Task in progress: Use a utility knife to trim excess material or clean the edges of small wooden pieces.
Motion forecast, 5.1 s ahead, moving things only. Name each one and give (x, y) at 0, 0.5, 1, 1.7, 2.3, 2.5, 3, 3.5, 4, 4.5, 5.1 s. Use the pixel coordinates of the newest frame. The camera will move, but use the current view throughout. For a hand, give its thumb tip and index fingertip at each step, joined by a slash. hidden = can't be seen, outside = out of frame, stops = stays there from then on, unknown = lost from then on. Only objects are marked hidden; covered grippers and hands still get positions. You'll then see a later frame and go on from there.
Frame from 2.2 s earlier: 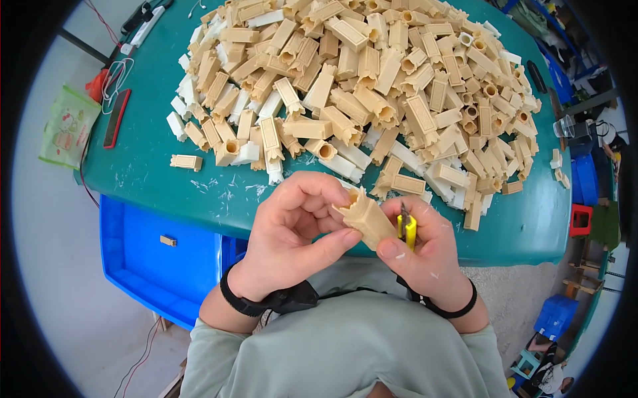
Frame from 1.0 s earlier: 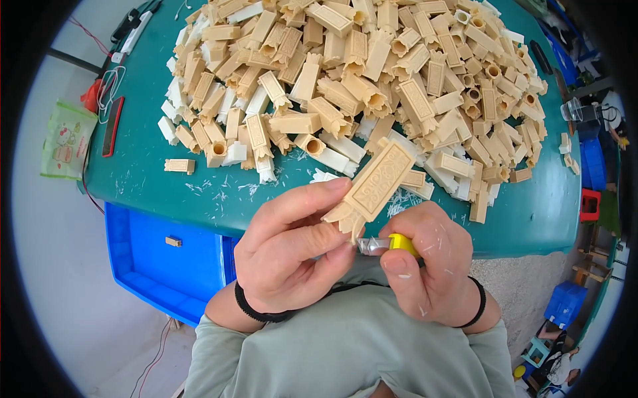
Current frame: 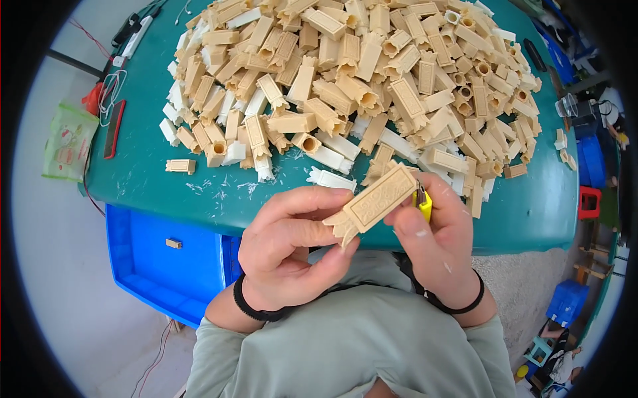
yellow utility knife: (424, 203) (402, 221) (393, 232) (395, 235) (399, 233) (397, 242) (395, 240) (394, 232) (406, 240) (404, 231) (411, 224)
beige carved piece with crown end: (375, 202) (355, 204) (329, 215) (330, 222) (338, 239) (331, 227) (333, 232) (332, 230) (340, 240) (341, 236) (347, 241)
left hand: (353, 243)/(339, 229) (356, 228)/(361, 175) (347, 235)/(321, 193) (351, 236)/(321, 201) (357, 251)/(336, 217) (355, 248)/(331, 208) (352, 250)/(332, 209) (353, 255)/(340, 217) (355, 263)/(347, 219) (356, 264)/(352, 224) (360, 263)/(355, 222)
right hand: (390, 217)/(397, 191) (370, 235)/(378, 189) (372, 244)/(384, 226) (369, 248)/(387, 228) (369, 247)/(394, 229) (369, 255)/(393, 234) (365, 254)/(393, 235) (369, 240)/(395, 224) (380, 256)/(403, 234) (379, 237)/(403, 220) (381, 244)/(394, 226)

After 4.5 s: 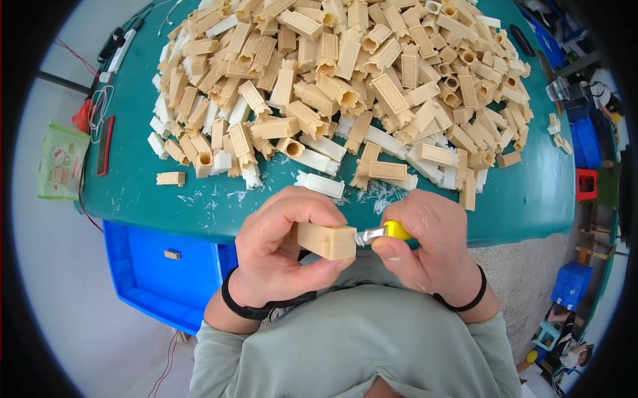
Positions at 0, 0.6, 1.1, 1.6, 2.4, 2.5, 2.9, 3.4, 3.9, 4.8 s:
yellow utility knife: (394, 231) (400, 224) (396, 211) (386, 239) (398, 213) (397, 218) (385, 228) (383, 228) (390, 216) (388, 233)
beige carved piece with crown end: (328, 241) (334, 246) (317, 235) (308, 239) (312, 247) (312, 245) (314, 233) (322, 231) (302, 224) (314, 245)
left hand: (346, 268)/(338, 229) (350, 267)/(340, 226) (351, 254)/(329, 215) (323, 262)/(330, 220) (330, 276)/(327, 236) (329, 271)/(324, 229) (331, 236)/(319, 225) (325, 230)/(324, 231) (333, 234)/(315, 213) (329, 257)/(337, 199)
right hand: (368, 239)/(392, 220) (369, 247)/(383, 227) (374, 226)/(385, 214) (359, 261)/(378, 237) (372, 229)/(393, 214) (372, 234)/(391, 220) (361, 241)/(377, 232) (362, 241)/(380, 232) (361, 229)/(376, 217) (348, 249)/(361, 232)

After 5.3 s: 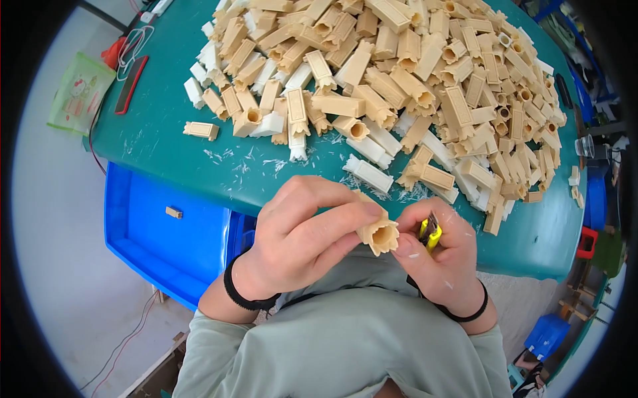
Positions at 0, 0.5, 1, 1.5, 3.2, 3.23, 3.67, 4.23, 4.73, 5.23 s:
yellow utility knife: (431, 233) (432, 220) (442, 211) (397, 217) (394, 249) (394, 249) (408, 244) (404, 248) (408, 239) (402, 238)
beige carved piece with crown end: (377, 229) (250, 222) (174, 194) (141, 180) stops
beige carved piece with crown end: (201, 130) (201, 130) (202, 128) (310, 204) (327, 247) (327, 247) (334, 253) (339, 254) (344, 236) (350, 234)
left hand: (358, 230)/(372, 204) (274, 229)/(260, 190) (199, 141)/(201, 116) (308, 223)/(298, 182) (351, 268)/(329, 228) (350, 268)/(329, 228) (352, 279)/(339, 236) (357, 286)/(347, 246) (360, 266)/(359, 220) (364, 260)/(342, 223)
right hand: (389, 246)/(401, 222) (397, 226)/(404, 219) (410, 216)/(416, 217) (356, 239)/(367, 205) (362, 263)/(392, 246) (363, 263)/(392, 246) (377, 260)/(401, 240) (378, 256)/(402, 237) (381, 254)/(402, 237) (374, 252)/(401, 236)

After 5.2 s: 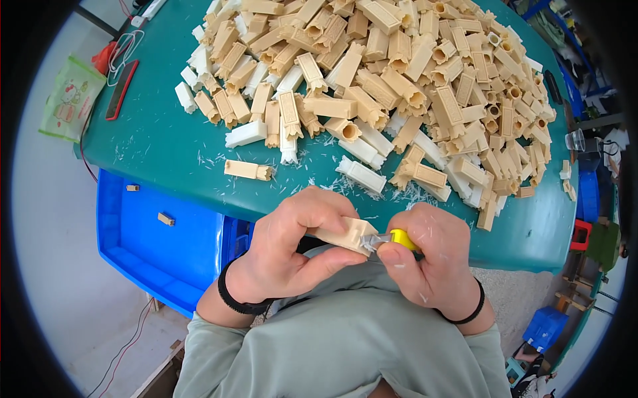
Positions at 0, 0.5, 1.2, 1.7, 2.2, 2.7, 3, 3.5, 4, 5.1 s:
yellow utility knife: (399, 238) (420, 193) (401, 244) (404, 236) (418, 228) (410, 238) (426, 220) (425, 225) (422, 232) (389, 246)
beige carved piece with crown end: (348, 235) (361, 251) (343, 231) (345, 234) (357, 244) (360, 245) (360, 230) (380, 220) (375, 220) (355, 188)
left hand: (362, 261)/(339, 225) (366, 275)/(351, 239) (348, 258)/(342, 205) (350, 263)/(346, 223) (356, 279)/(354, 234) (361, 277)/(364, 236) (362, 259)/(362, 218) (354, 239)/(340, 174) (360, 250)/(362, 199) (348, 229)/(333, 229)
right hand: (372, 252)/(397, 236) (400, 202)/(412, 202) (374, 261)/(396, 239) (377, 248)/(403, 229) (394, 243)/(410, 226) (383, 254)/(406, 234) (389, 242)/(408, 215) (384, 233)/(391, 209) (376, 238)/(389, 215) (364, 259)/(380, 239)

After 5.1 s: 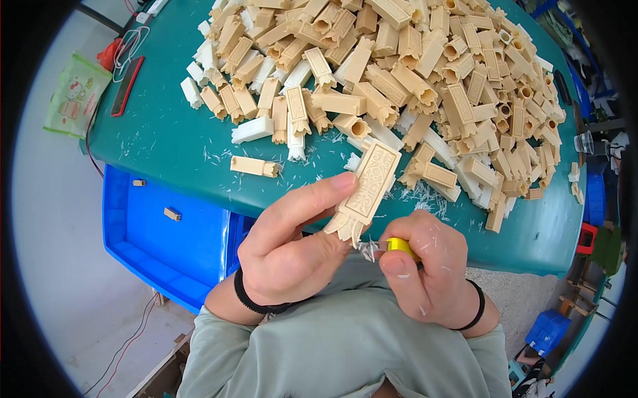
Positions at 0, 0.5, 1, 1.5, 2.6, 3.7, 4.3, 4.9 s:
yellow utility knife: (398, 247) (397, 242) (395, 240) (416, 226) (414, 223) (437, 215) (433, 226) (436, 232)
beige carved piece with crown end: (366, 191) (357, 196) (339, 205) (258, 217) (127, 204) stops
beige carved piece with crown end: (255, 167) (255, 167) (255, 167) (255, 167) (360, 232) (413, 232) (408, 213) (406, 222)
left hand: (356, 229)/(341, 229) (345, 234)/(331, 242) (341, 234)/(320, 245) (290, 221)/(261, 216) (361, 244)/(353, 182) (387, 252)/(383, 204) (395, 241)/(381, 190) (399, 244)/(376, 182)
right hand: (372, 260)/(389, 240) (368, 255)/(392, 235) (366, 251)/(390, 231) (398, 236)/(406, 223) (400, 234)/(401, 215) (400, 241)/(386, 194) (414, 246)/(380, 221) (420, 252)/(383, 233)

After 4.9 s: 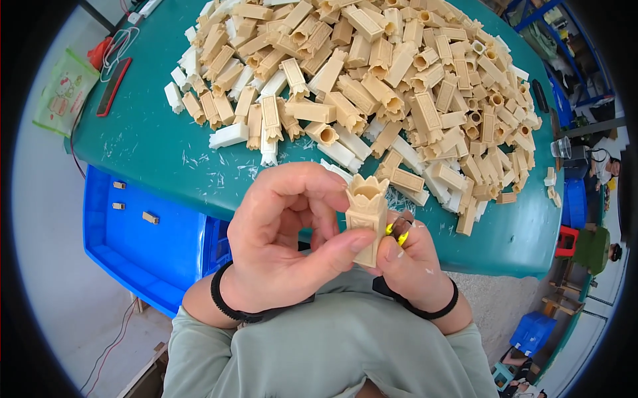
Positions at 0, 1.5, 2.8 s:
yellow utility knife: (399, 231) (438, 237) (415, 231)
beige carved piece with crown end: (366, 219) (381, 217) (383, 173)
left hand: (361, 241)/(336, 181) (345, 240)/(343, 211) (343, 221)/(349, 201)
right hand: (383, 249)/(348, 233) (389, 239)/(409, 194) (404, 243)/(415, 199)

